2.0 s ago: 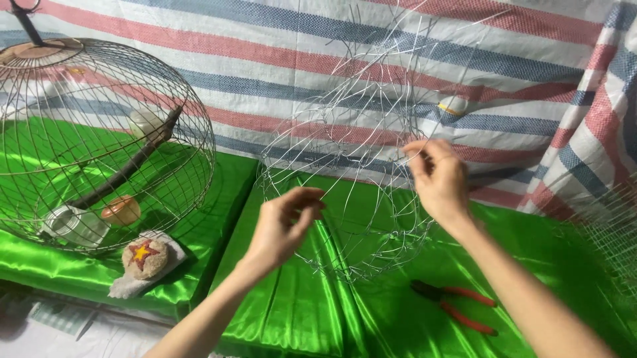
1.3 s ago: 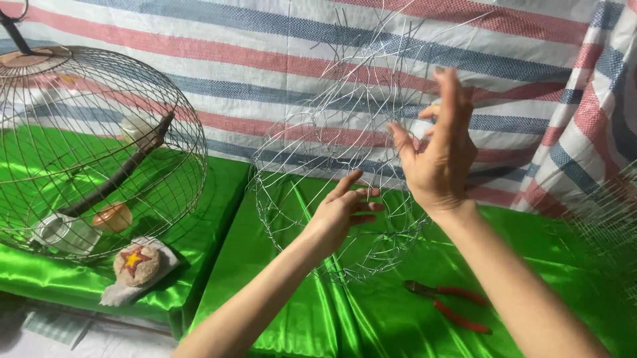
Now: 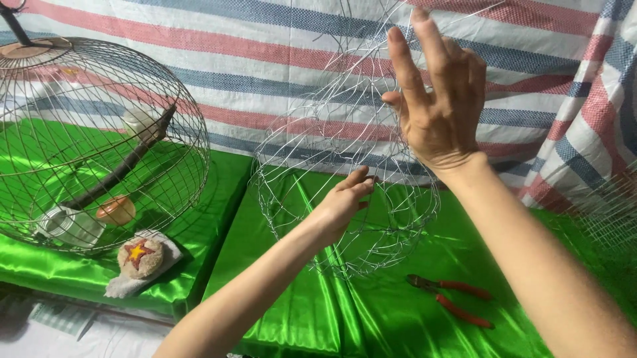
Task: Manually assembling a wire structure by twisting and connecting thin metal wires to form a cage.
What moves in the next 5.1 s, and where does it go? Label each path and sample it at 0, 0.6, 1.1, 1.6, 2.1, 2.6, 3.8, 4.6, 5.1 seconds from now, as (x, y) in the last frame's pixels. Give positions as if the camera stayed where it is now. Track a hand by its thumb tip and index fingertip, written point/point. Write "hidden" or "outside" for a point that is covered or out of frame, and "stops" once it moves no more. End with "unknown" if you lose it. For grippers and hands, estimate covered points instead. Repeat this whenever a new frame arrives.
left hand: (372, 185)/(367, 166) (378, 191)/(370, 162) (378, 192)/(369, 163) (377, 195)/(370, 165) (369, 191)/(370, 169) (368, 183)/(371, 184) (361, 170)/(366, 181) (369, 189)/(366, 189) (373, 172)/(349, 152)
right hand: (382, 89)/(398, 34) (411, 89)/(393, 65) (412, 123)/(397, 122) (391, 140)/(393, 144) (381, 154)/(384, 166) (376, 158)/(383, 171) (395, 148)/(378, 142) (385, 139)/(389, 125) (381, 142)/(385, 135)

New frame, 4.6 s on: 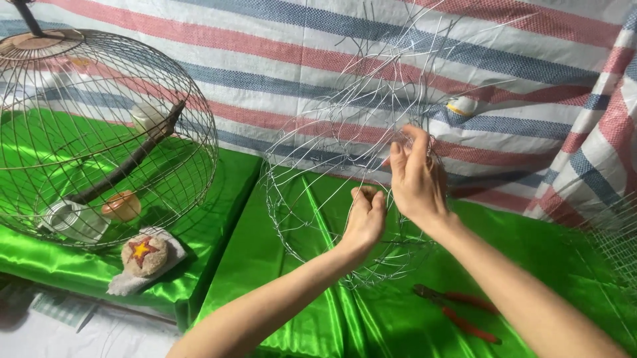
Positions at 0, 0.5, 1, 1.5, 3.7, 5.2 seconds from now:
left hand: (379, 194)/(375, 194) (384, 177)/(360, 155) (368, 174)/(364, 169) (357, 170)/(363, 168) (363, 220)/(367, 222) (358, 213)/(355, 227)
right hand: (399, 143)/(404, 129) (394, 147)/(398, 139) (377, 161)/(386, 141) (387, 171)/(385, 156) (381, 176)/(376, 169) (387, 190)/(379, 170)

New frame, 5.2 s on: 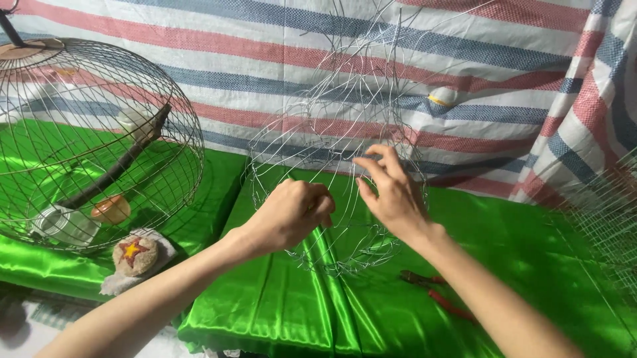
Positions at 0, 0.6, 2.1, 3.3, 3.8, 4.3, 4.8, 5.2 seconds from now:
left hand: (331, 201)/(330, 216) (320, 211)/(330, 231) (352, 166)/(355, 163) (351, 174)/(354, 167) (355, 164)/(352, 169) (356, 155)/(355, 163) (366, 141)/(363, 140) (368, 139)/(355, 118)
right hand: (363, 180)/(354, 161) (354, 184)/(359, 183) (338, 213)/(341, 213) (382, 122)/(369, 138) (396, 85)/(382, 101) (395, 120)/(389, 114) (353, 164)/(357, 156) (362, 147)/(360, 144)

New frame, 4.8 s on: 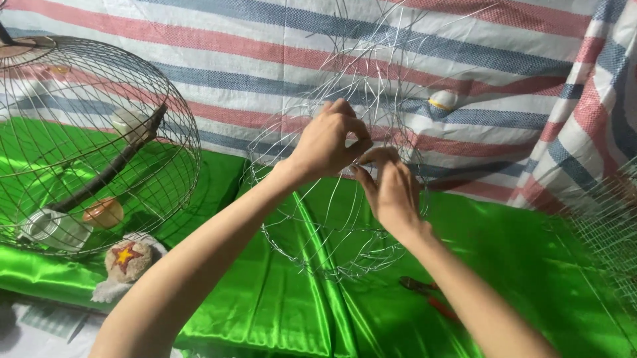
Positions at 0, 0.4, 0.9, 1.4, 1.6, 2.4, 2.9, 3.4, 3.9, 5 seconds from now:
unfinished silver wire cage frame: (339, 175) (339, 175) (338, 174) (337, 173) (336, 173) (338, 172) (337, 172) (338, 172) (332, 200) (340, 196)
left hand: (367, 146)/(363, 144) (369, 143)/(356, 121) (371, 128)/(365, 126) (367, 125)/(361, 128) (370, 126)/(362, 127) (221, 166)/(222, 169) (253, 148)/(246, 135) (250, 149)/(251, 135) (239, 189)/(239, 176) (212, 215)/(232, 214)
right hand: (354, 169)/(357, 161) (363, 152)/(361, 148) (369, 163)/(358, 151) (368, 157)/(354, 156) (367, 163)/(357, 156) (454, 159)/(442, 157) (439, 180)/(427, 175) (441, 176)/(429, 165) (437, 187)/(423, 181) outside

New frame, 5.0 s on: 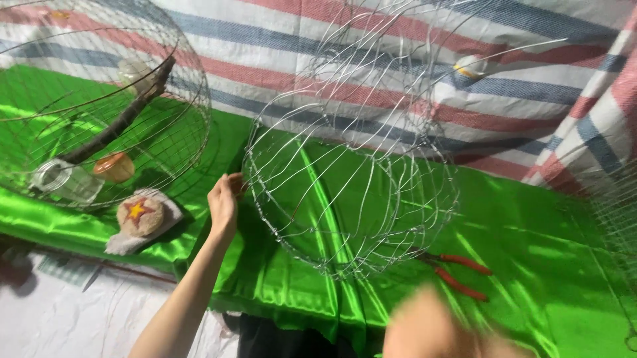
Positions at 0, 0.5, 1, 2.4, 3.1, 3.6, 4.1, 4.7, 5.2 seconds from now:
unfinished silver wire cage frame: (353, 164) (354, 168) (356, 163) (345, 167) (353, 155) (351, 153) (352, 148) (349, 146) (346, 148)
left hand: (223, 175)/(243, 176) (221, 186)/(241, 188) (218, 185)/(237, 189) (227, 197)/(235, 209) (246, 192)/(244, 187) (273, 235)/(273, 231) (278, 236)/(284, 233) (284, 236)/(283, 225) (290, 245)/(279, 225)

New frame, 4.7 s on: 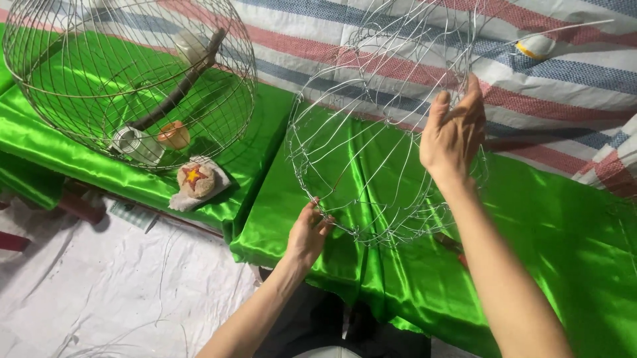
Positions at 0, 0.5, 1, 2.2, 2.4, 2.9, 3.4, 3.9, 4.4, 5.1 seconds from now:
unfinished silver wire cage frame: (386, 133) (383, 135) (384, 133) (402, 128) (401, 128) (401, 132) stops
left hand: (317, 210)/(316, 199) (322, 218)/(313, 199) (320, 213)/(318, 203) (338, 125)/(334, 101) (326, 98)/(316, 68) (368, 72)/(358, 43) (368, 76)/(358, 46) (368, 77)/(359, 48) (369, 81)/(359, 52) (366, 86)/(358, 58)
right hand: (452, 94)/(472, 77) (443, 95)/(463, 77) (427, 88)/(468, 72) (475, 110)/(499, 77) (485, 111)/(497, 86) (485, 132)/(494, 118) (470, 114)/(489, 101) (472, 106)/(483, 95) (479, 108)/(490, 93) (483, 107)/(492, 92)

